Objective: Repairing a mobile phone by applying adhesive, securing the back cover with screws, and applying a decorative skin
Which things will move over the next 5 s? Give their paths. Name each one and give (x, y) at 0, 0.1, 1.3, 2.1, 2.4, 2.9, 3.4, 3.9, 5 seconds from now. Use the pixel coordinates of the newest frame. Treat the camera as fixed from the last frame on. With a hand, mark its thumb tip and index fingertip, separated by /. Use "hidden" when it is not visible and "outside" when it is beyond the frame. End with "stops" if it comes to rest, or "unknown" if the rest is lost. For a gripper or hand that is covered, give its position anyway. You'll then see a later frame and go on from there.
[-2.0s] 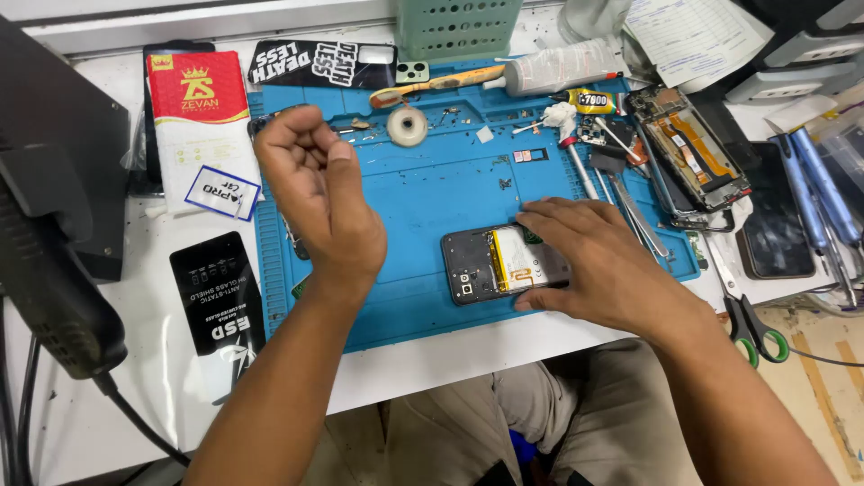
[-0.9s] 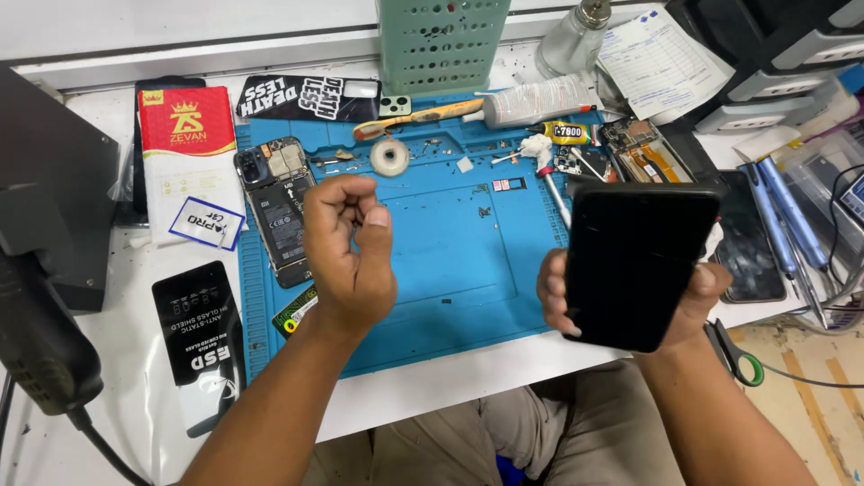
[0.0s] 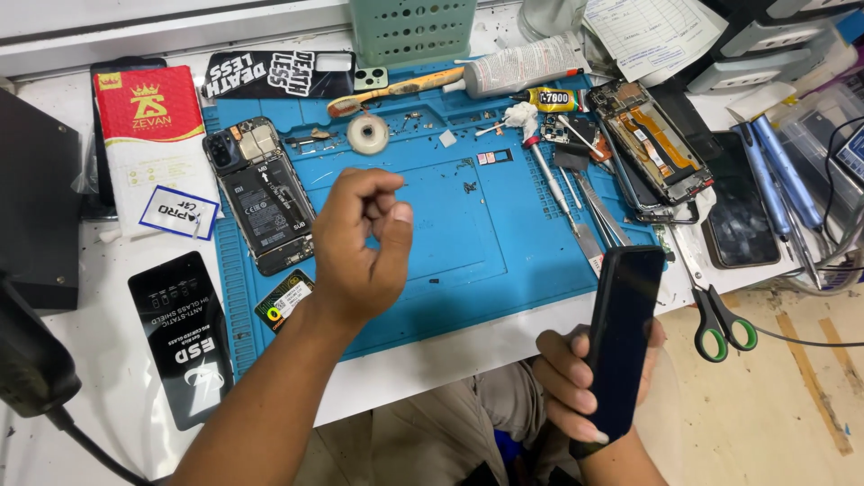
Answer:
black smartphone with exposed silver battery: (618, 348) (626, 345) (649, 380) (648, 377) (632, 376) (607, 385) (599, 390) stops
SIM tray with two cards: (494, 157) (494, 157) (521, 181) (523, 199) (536, 237) (548, 306) (531, 294) (510, 279) (511, 276)
left hand: (400, 207)/(397, 184) (432, 208)/(434, 185) (500, 211)/(505, 218) (496, 207)/(490, 215) (513, 246)/(496, 245) (525, 313)/(515, 307) (508, 299)/(487, 305) (490, 283)/(475, 291) (496, 286)/(483, 294)
right hand: (658, 324)/(580, 347) (675, 333)/(573, 331) (703, 382)/(594, 363) (702, 368)/(598, 353) (675, 355)/(586, 354) (642, 356)/(564, 370) (644, 364)/(548, 375) (646, 369)/(546, 378) (647, 374)/(547, 381)

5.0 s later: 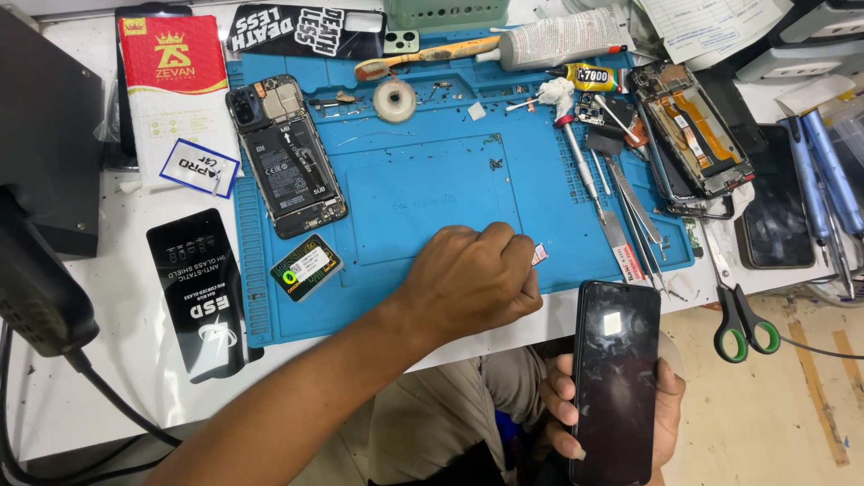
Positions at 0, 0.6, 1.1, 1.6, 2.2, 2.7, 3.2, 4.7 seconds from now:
black smartphone with exposed silver battery: (616, 382) (620, 386) (619, 385) (628, 387) (626, 395) (633, 399) (626, 409) (616, 404)
SIM tray with two cards: (537, 254) (551, 246) (542, 243) (540, 198) (539, 197) (542, 196) (551, 194) (541, 200)
crumpled white tissue: (556, 94) (556, 94) (556, 94) (556, 94) (556, 94) (556, 94) (556, 94) (551, 51)
left hand: (519, 263)/(505, 271) (532, 256)/(515, 267) (523, 249)/(509, 261) (524, 205)/(516, 212) (539, 208)/(518, 205) (553, 201)/(527, 199) (559, 194)/(541, 188) (551, 59)/(551, 34)
right hand: (666, 364)/(562, 363) (671, 369)/(566, 367) (671, 369)/(565, 366) (680, 373)/(573, 369) (677, 376)/(570, 369) (686, 383)/(579, 374) (675, 395)/(569, 386) (667, 394)/(561, 389)

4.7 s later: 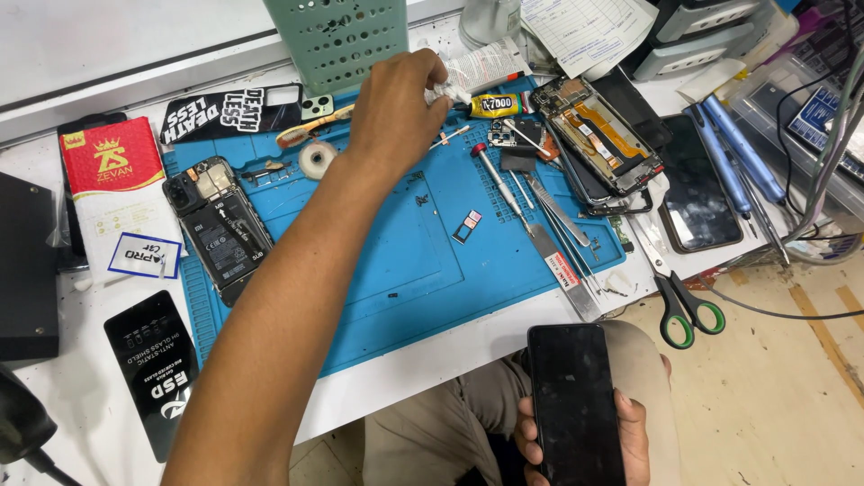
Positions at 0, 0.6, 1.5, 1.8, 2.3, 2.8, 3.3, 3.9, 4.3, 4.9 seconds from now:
opened phone with black battery and blue camera block: (220, 227) (220, 227) (220, 227) (220, 227) (220, 227) (220, 227) (212, 227) (175, 225) (167, 233) (159, 228)
red and white Zevan package: (121, 200) (121, 200) (121, 200) (121, 200) (121, 200) (121, 200) (121, 200) (121, 200) (121, 200) (97, 184)
blue-bordered PRO wipe packet: (144, 255) (144, 255) (144, 255) (144, 255) (144, 255) (144, 255) (144, 255) (144, 255) (119, 254) (74, 251)
crumpled white tissue: (447, 93) (470, 132) stops
left hand: (446, 101)/(439, 81) (622, 166)/(593, 118) (618, 163)/(620, 180) (592, 167)/(608, 176) (283, 201)/(277, 178) (269, 281)/(217, 240) (288, 267)/(197, 214) (220, 274)/(168, 223) (209, 283)/(147, 222) (225, 272)/(141, 231)
right hand: (621, 393)/(523, 404) (622, 394)/(519, 410) (621, 397)/(527, 407) (622, 400)/(524, 407) (607, 406)/(516, 418) (604, 408)/(516, 421) (614, 411)/(524, 421) (613, 409)/(521, 419) (614, 407)/(522, 419) (620, 405)/(525, 416)

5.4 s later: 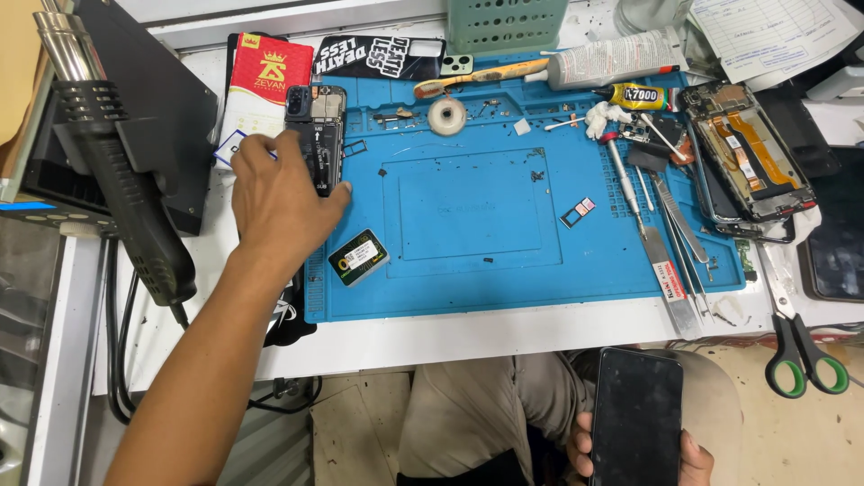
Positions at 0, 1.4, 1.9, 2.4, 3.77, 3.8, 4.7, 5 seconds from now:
black smartphone with exposed silver battery: (637, 421) (627, 423) (652, 437) (645, 433) (667, 446) (665, 446) (641, 447) (638, 448)
SIM tray with one card: (355, 149) (359, 152) (370, 164) (436, 197) (548, 315) (550, 320) (575, 370) (579, 376)
left hand: (345, 188)/(291, 140) (382, 161)/(343, 175) (370, 180)/(357, 168) (432, 211)/(419, 197) (523, 324)/(502, 322) (528, 329)/(505, 326) (554, 382)/(537, 366) (561, 393)/(536, 374)
right hand: (689, 432)/(579, 416) (679, 431)/(571, 415) (689, 417)/(604, 438) (680, 416)/(599, 443) (683, 429)/outside (682, 430)/outside (685, 429)/(590, 450) (680, 428)/(581, 448)

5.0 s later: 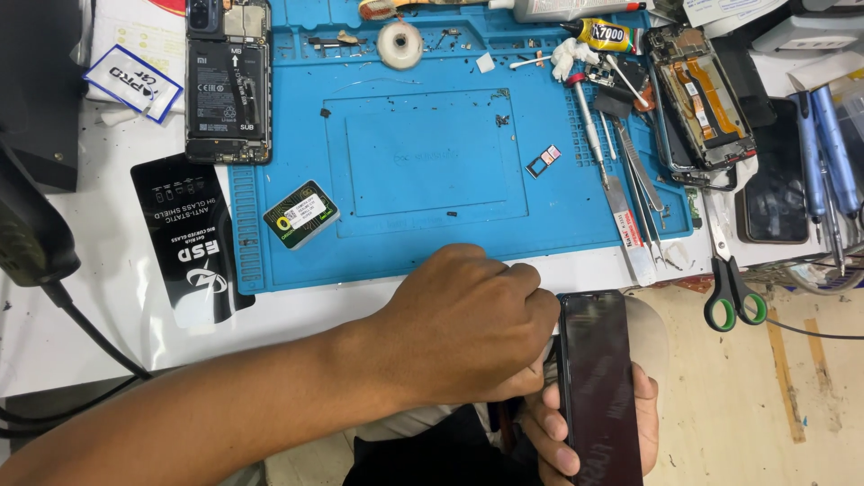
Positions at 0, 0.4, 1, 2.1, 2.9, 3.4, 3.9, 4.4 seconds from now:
black smartphone with exposed silver battery: (599, 390) (586, 392) (584, 391) (593, 391) (613, 397) (606, 398) (629, 395) (608, 337)
SIM tray with two cards: (543, 161) (543, 161) (543, 161) (543, 161) (543, 161) (551, 118) (558, 81) (554, 88)
left hand: (535, 347)/(510, 330) (523, 335)/(501, 334) (518, 334)/(496, 328) (546, 342)/(562, 302) (530, 207)/(513, 191) (511, 154)/(529, 160) (588, 114)/(549, 122) (596, 199)/(558, 211)
right hand: (635, 368)/(547, 396) (632, 370)/(522, 393) (631, 367)/(523, 391) (630, 367)/(543, 410) (672, 389)/(553, 390) (667, 396)/(542, 398) (692, 392)/(564, 383) (671, 342)/(561, 298)

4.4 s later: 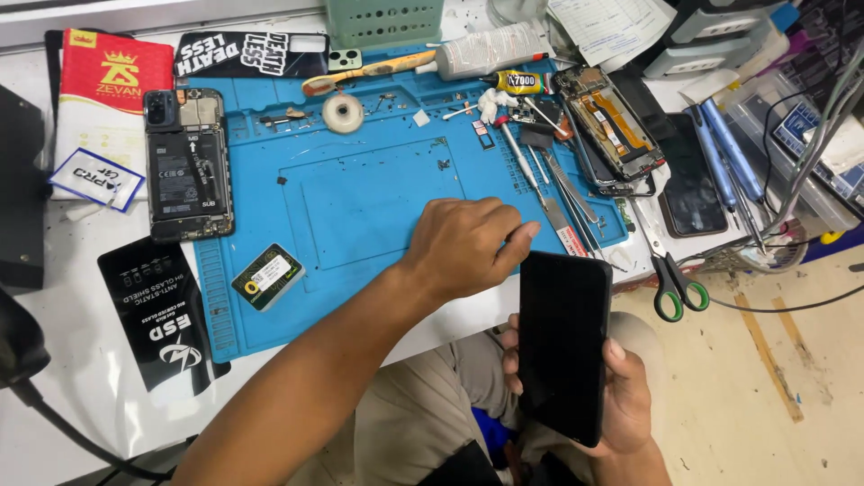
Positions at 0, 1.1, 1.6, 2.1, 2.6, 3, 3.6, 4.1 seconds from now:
black smartphone with exposed silver battery: (562, 347) (581, 371) (554, 360) (551, 363) (530, 363) (535, 359) (534, 345) (535, 342)
left hand: (530, 226)/(502, 240) (519, 215)/(486, 238) (516, 211)/(481, 232) (513, 207)/(479, 227) (512, 205)/(481, 226) (515, 206)/(484, 226) (548, 257)/(525, 275) (548, 260)/(505, 269)
right hand: (611, 341)/(517, 318) (643, 369)/(527, 341) (628, 359)/(503, 335) (606, 359)/(497, 340) (588, 350)/(475, 346) (588, 352)/(486, 337) (586, 333)/(489, 322) (585, 335)/(499, 310)

